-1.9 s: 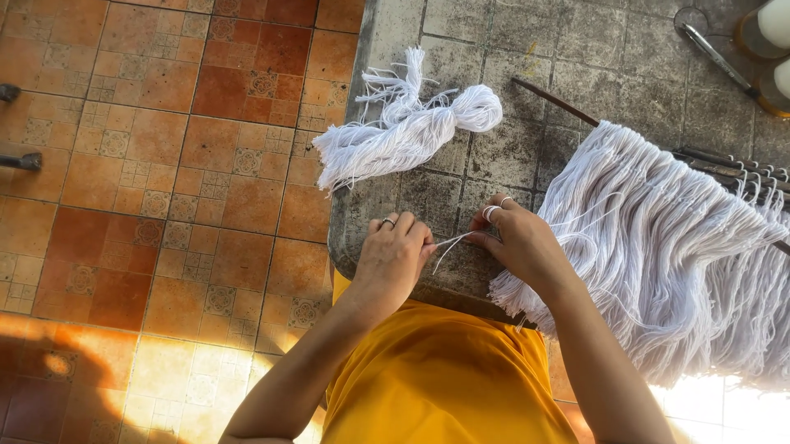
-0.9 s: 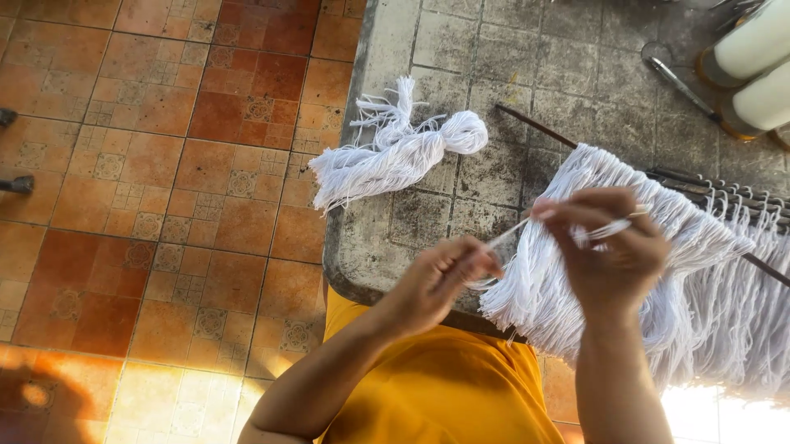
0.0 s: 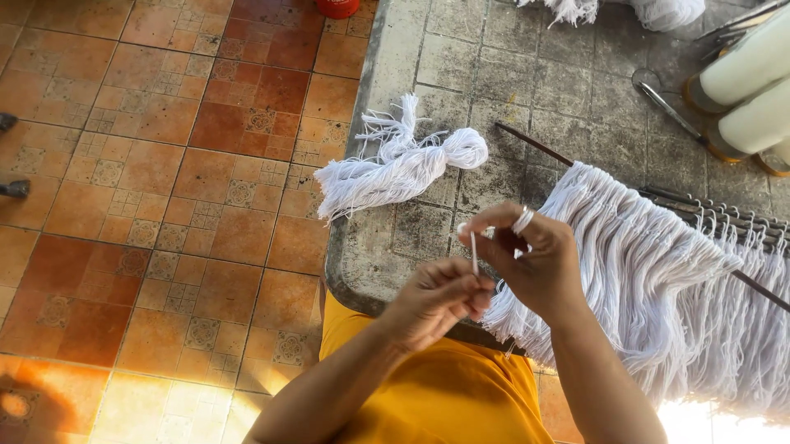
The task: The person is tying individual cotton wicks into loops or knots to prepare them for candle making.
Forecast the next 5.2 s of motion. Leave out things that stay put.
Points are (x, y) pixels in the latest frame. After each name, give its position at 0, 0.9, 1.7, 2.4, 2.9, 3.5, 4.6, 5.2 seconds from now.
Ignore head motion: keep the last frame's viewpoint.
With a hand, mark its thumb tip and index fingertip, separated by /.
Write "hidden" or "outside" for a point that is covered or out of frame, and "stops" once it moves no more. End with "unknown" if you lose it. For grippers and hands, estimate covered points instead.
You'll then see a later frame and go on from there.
small bunch of looped white wicks: (522, 222) (561, 236) (537, 234) (550, 242) (542, 240) (549, 239) (515, 217) (494, 220)
white cotton wick strand: (474, 253) (515, 251) (510, 246) (496, 241) (490, 253) (520, 253) hidden hidden
left hand: (475, 290)/(478, 286) (514, 268)/(503, 250) (506, 246)/(507, 245) (469, 237)/(475, 245) (481, 248)/(478, 249) (518, 271)/(502, 251) (456, 178)/(451, 165) (444, 169)/(449, 165)
right hand: (460, 244)/(463, 234) (503, 243)/(510, 236) (522, 234)/(509, 247) (519, 242)/(508, 249) (493, 258)/(494, 255) (580, 231)/(521, 190) (529, 175)/(512, 179) (475, 168)/(478, 164)

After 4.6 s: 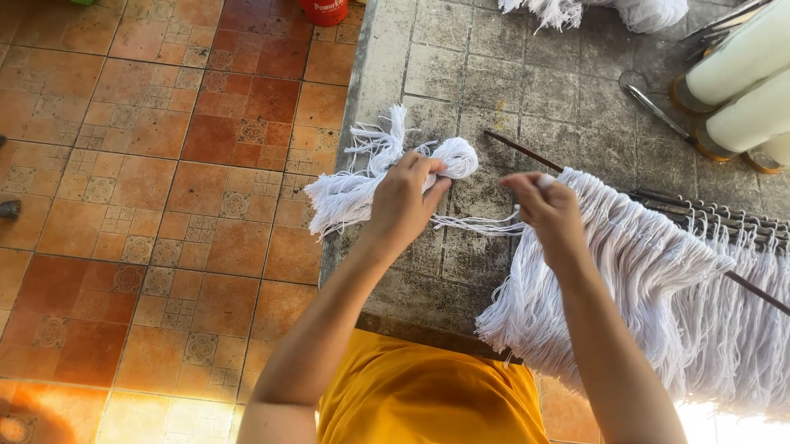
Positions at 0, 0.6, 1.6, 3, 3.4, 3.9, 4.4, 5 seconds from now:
small bunch of looped white wicks: (509, 223) (489, 225) (503, 212) (500, 208) (505, 215) (498, 223) (577, 271) (564, 263)
white cotton wick strand: hidden hidden hidden (472, 170) (471, 181) (465, 185) (503, 371) (466, 261)
left hand: (449, 186)/(443, 173) (436, 177)/(441, 173) (439, 179)/(445, 177) (441, 180)/(444, 177) (441, 180)/(448, 177) (440, 184)/(443, 180) (489, 205)/(521, 201) (397, 245)/(397, 232)
right hand: (521, 181)/(504, 185) (468, 175)/(470, 170) (506, 174)/(490, 171) (515, 154)/(503, 170) (525, 170)/(498, 166) (482, 189)/(483, 186) (537, 285)/(536, 279) (564, 230)/(569, 222)

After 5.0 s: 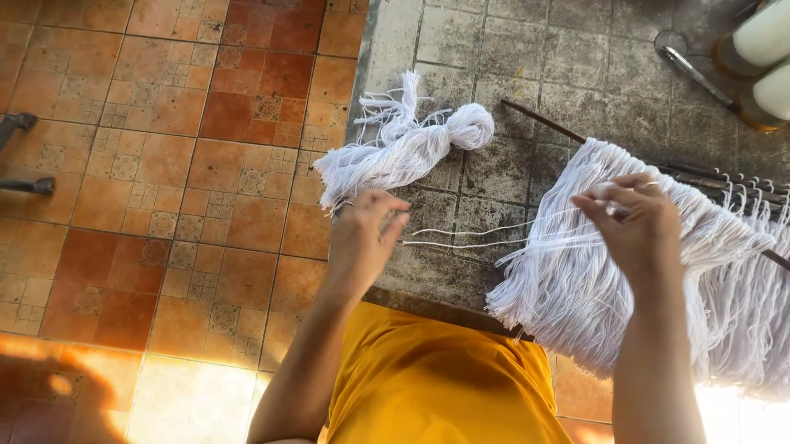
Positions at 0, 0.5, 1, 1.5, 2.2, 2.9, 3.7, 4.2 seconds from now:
small bunch of looped white wicks: (580, 241) (464, 235) (460, 230) (624, 237) (506, 210) (528, 224) (509, 224) (531, 217)
white cotton wick strand: (475, 238) (432, 240) (453, 233) (515, 198) (483, 225) (447, 267) (454, 257) (510, 230)
left hand: (404, 221)/(404, 207) (411, 241)/(402, 240) (412, 205)/(421, 193) (398, 214)/(413, 221) (475, 233)/(485, 227) (492, 233)/(492, 231) (488, 229)/(494, 217) (507, 238)/(497, 235)
right hand: (581, 205)/(587, 197) (449, 249)/(447, 240) (438, 247)/(438, 244) (631, 181)/(640, 210) (491, 222)/(494, 220) (492, 245)/(498, 238) (484, 237)/(489, 238) (497, 232)/(505, 230)

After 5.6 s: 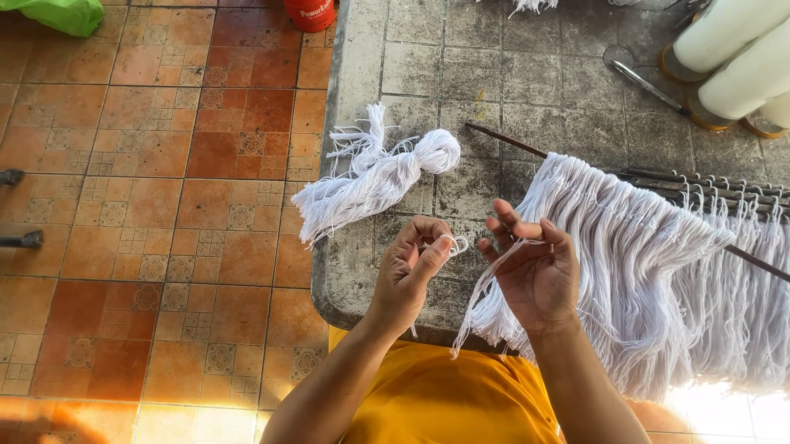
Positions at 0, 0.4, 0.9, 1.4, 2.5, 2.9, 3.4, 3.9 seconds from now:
small bunch of looped white wicks: (496, 265) (492, 255) (516, 253) (518, 245) (512, 248) (507, 248) (516, 154) (486, 151)
white cotton wick strand: (457, 245) (463, 244) (460, 245) (459, 264) (489, 258) hidden hidden hidden
left hand: (446, 241)/(447, 248) (456, 243)/(454, 249) (446, 244)/(448, 253) (449, 253)/(448, 258) (490, 258)/(479, 263) (516, 271)/(509, 245) (407, 181)/(417, 166) (415, 183)/(422, 167)
right hand: (546, 221)/(519, 234) (470, 256)/(462, 254) (478, 248)/(467, 247) (466, 260)/(467, 262) (575, 225)/(518, 190) (562, 218)/(508, 195) (479, 167)/(482, 164) (458, 172)/(465, 168)

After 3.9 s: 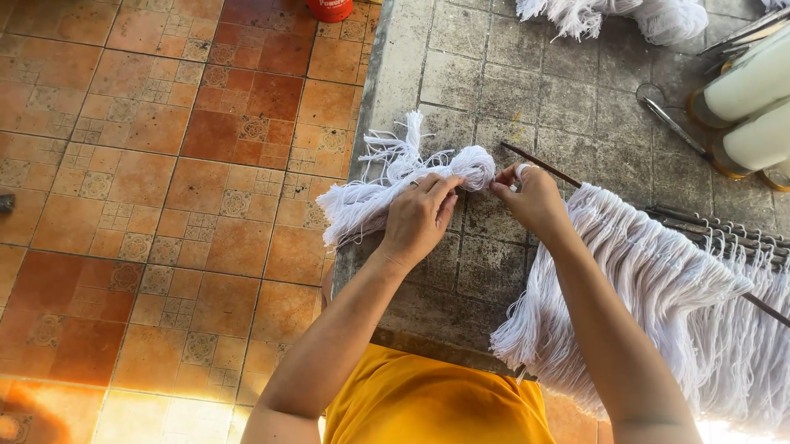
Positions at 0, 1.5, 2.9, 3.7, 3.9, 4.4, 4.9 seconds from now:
small bunch of looped white wicks: (521, 173) (611, 320) (493, 259) (496, 255) (552, 274) (660, 269) (617, 255)
white cotton wick strand: hidden (504, 249) (448, 260) (471, 264) (502, 277) (541, 239) (514, 251)
left hand: (451, 198)/(462, 183) (451, 199)/(463, 186) (413, 241)/(405, 243) (467, 268)/(455, 268) (502, 280)/(519, 221) (417, 247)/(426, 261) (502, 268)/(489, 216)
right hand: (490, 189)/(496, 186) (570, 325)/(561, 347) (481, 282)/(488, 277) (471, 275)/(466, 254) (496, 275)/(494, 266) (673, 227)/(681, 254) (571, 259)/(580, 259)

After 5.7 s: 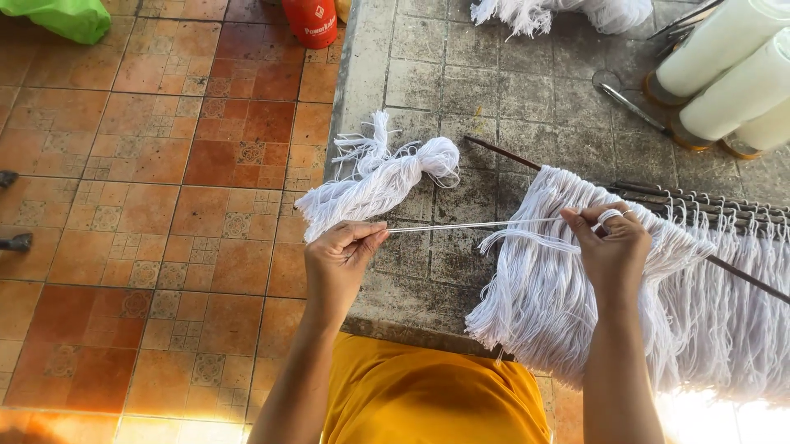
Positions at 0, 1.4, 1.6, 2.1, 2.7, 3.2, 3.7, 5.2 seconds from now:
small bunch of looped white wicks: (580, 244) (534, 248) (564, 243) (502, 221) (530, 239) (544, 228) (537, 235) (512, 242)
white cotton wick strand: (469, 226) (455, 250) (490, 254) (461, 246) (450, 268) (455, 262) (491, 242) (468, 245)
left hand: (384, 237)/(383, 229) (468, 262)/(471, 257) (469, 263)/(455, 255) (461, 262)/(452, 257) (465, 261)/(458, 267) (497, 317)/(496, 311) (481, 246)/(479, 248) (453, 237)/(455, 242)
right hand: (567, 215)/(579, 228) (484, 264)/(484, 258) (494, 245)/(497, 233) (479, 241)/(479, 234) (480, 265)/(483, 254) (495, 240)/(502, 233) (483, 248)/(489, 240) (489, 243)/(483, 255)

